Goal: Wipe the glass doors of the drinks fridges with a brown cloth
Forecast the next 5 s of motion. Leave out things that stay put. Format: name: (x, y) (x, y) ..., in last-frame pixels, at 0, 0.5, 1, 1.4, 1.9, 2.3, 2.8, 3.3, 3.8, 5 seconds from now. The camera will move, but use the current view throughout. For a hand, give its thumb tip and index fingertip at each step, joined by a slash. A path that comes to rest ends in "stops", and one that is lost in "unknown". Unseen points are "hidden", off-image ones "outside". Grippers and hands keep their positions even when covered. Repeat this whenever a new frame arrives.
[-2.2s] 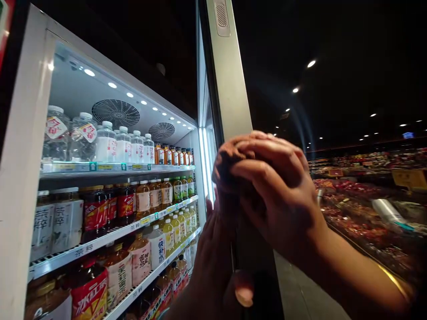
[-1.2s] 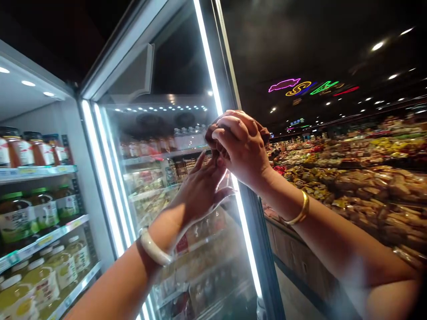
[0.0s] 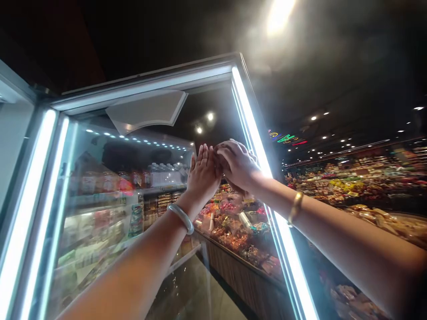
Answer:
brown cloth: (225, 160) (219, 149) (214, 144) (202, 143) (185, 147) (172, 146) (164, 158) (155, 168) (143, 179) hidden
glass fridge door: (160, 227) (159, 225) (158, 234) (166, 236) (168, 235) (175, 238) (179, 243) (181, 249) (186, 243) (182, 238)
left hand: (219, 165)/(213, 149) (208, 145)/(203, 129) (197, 143)/(192, 126) (189, 147)/(185, 130) (170, 152)/(164, 134) (159, 153)/(154, 137) (147, 162)/(142, 144) (139, 172)/(136, 154) (126, 185)/(124, 165) (113, 206)/(112, 190)
right hand: (227, 163)/(220, 153) (216, 147)/(211, 136) (211, 142)/(204, 132) (197, 145)/(192, 136) (182, 152)/(178, 145) (168, 148)/(163, 141) (156, 168)/(153, 158) (149, 178)/(145, 168) (135, 196)/(128, 183) unknown

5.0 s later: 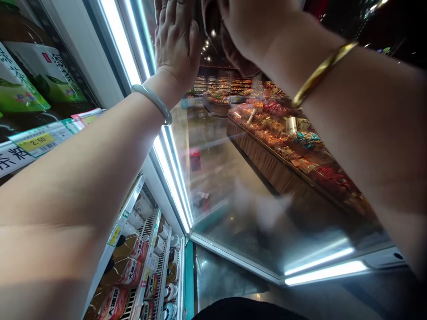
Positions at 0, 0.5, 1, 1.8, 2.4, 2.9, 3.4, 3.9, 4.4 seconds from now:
brown cloth: hidden (222, 38) (219, 73) (267, 72) (294, 101) (320, 131) (359, 169) (369, 197) (343, 211)
glass fridge door: (267, 107) (278, 121) (281, 111) (297, 102) (292, 102) (294, 102) (297, 104) (295, 105) (296, 112)
left hand: (194, 17)/outside (199, 58)/(187, 13) (193, 92)/(184, 57) (224, 103)/(220, 64) (261, 119)/(266, 78) (282, 139)/(299, 99) (313, 169)/(340, 137) (315, 192)/(343, 168) (309, 202)/(331, 182)

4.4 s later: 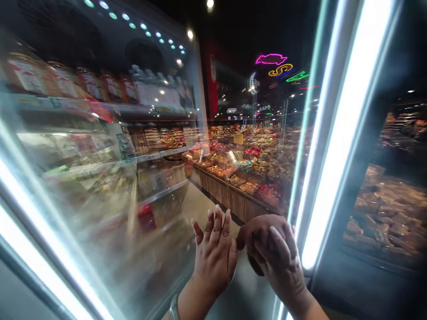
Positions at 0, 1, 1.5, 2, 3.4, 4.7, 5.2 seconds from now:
brown cloth: (260, 235) (258, 239) (240, 235) (220, 230) (177, 222) (143, 246) (163, 255)
glass fridge door: (193, 164) (187, 172) (187, 171) (184, 170) (183, 172) (190, 174) (192, 169)
left hand: (231, 240)/(229, 217) (207, 239)/(204, 217) (191, 241)/(184, 218) (174, 239)/(166, 218) (140, 238)/(126, 219) (127, 261)/(113, 243) (148, 265)/(138, 246)
right hand: (256, 242)/(252, 236) (251, 242)/(246, 239) (235, 241)/(227, 236) (213, 241)/(201, 235) (174, 233)/(156, 226) (142, 264)/(129, 259) (165, 273)/(152, 271)

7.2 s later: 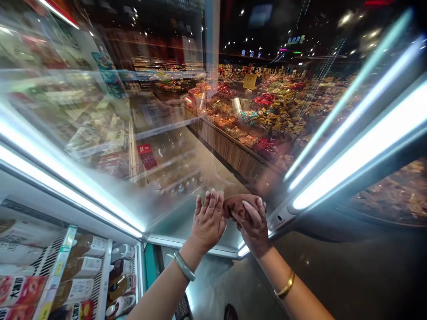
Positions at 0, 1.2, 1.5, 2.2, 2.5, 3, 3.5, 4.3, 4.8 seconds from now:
brown cloth: (240, 206) (231, 206) (221, 206) (197, 206) (204, 195) (184, 187) (165, 187) (170, 200) (188, 202)
glass fridge door: (204, 107) (199, 124) (196, 133) (189, 138) (186, 137) (180, 140) (176, 136) (167, 138) (173, 136)
left hand: (221, 212)/(222, 195) (208, 222)/(207, 208) (198, 217)/(194, 204) (181, 210)/(175, 196) (176, 212)/(170, 197) (167, 210)/(155, 197) (157, 213)/(147, 199) (149, 218)/(135, 203) (172, 225)/(164, 211)
right hand: (239, 212)/(230, 211) (223, 221)/(220, 219) unknown

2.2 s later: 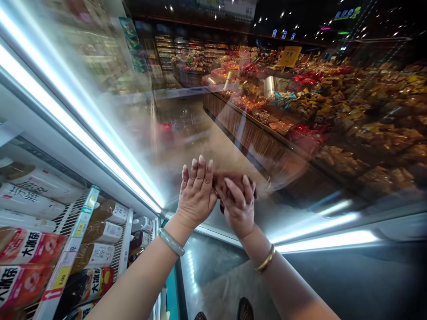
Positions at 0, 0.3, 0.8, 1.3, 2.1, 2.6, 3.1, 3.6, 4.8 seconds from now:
brown cloth: (230, 185) (245, 172) (221, 159) (198, 156) (199, 174) (221, 179) (249, 193) (283, 209) (258, 220)
glass fridge door: (240, 89) (236, 88) (228, 91) (221, 88) (209, 90) (216, 88) (234, 98) (243, 100) (239, 127)
left hand: (212, 187)/(212, 167) (205, 189)/(206, 168) (195, 184)/(187, 164) (183, 187)/(176, 167) (174, 190)/(163, 169) (198, 202)/(194, 184) (222, 215)/(224, 197) (257, 227)/(267, 211) (245, 231)/(251, 217)
right hand: (227, 194)/(221, 188) (230, 185)/(227, 177) (209, 176)/(201, 167) (195, 175)/(182, 164) (193, 186)/(180, 179) (216, 195)/(204, 188) (245, 210)/(232, 205) (278, 224)/(268, 218) (251, 235)/(243, 227)

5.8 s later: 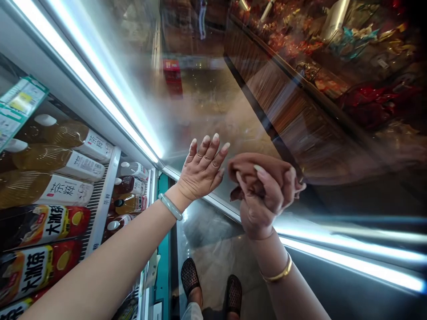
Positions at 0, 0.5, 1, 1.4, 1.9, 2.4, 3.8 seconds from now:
brown cloth: (260, 173) (246, 168) (226, 156) (226, 164) (252, 195) (273, 217) hidden
glass fridge door: (260, 58) (267, 35) (259, 35) (255, 40) (262, 52) (275, 47) hidden
left hand: (222, 169)/(227, 149) (207, 157)/(208, 135) (193, 154)/(191, 132) (196, 156)/(195, 133) (224, 192)/(236, 179) (246, 209)/(265, 200) unknown
right hand: (240, 183)/(238, 180) (228, 175)/(224, 167) (214, 163)/(205, 153) (217, 175)/(207, 168) (245, 204)/(235, 200) (269, 230)/(260, 228) unknown

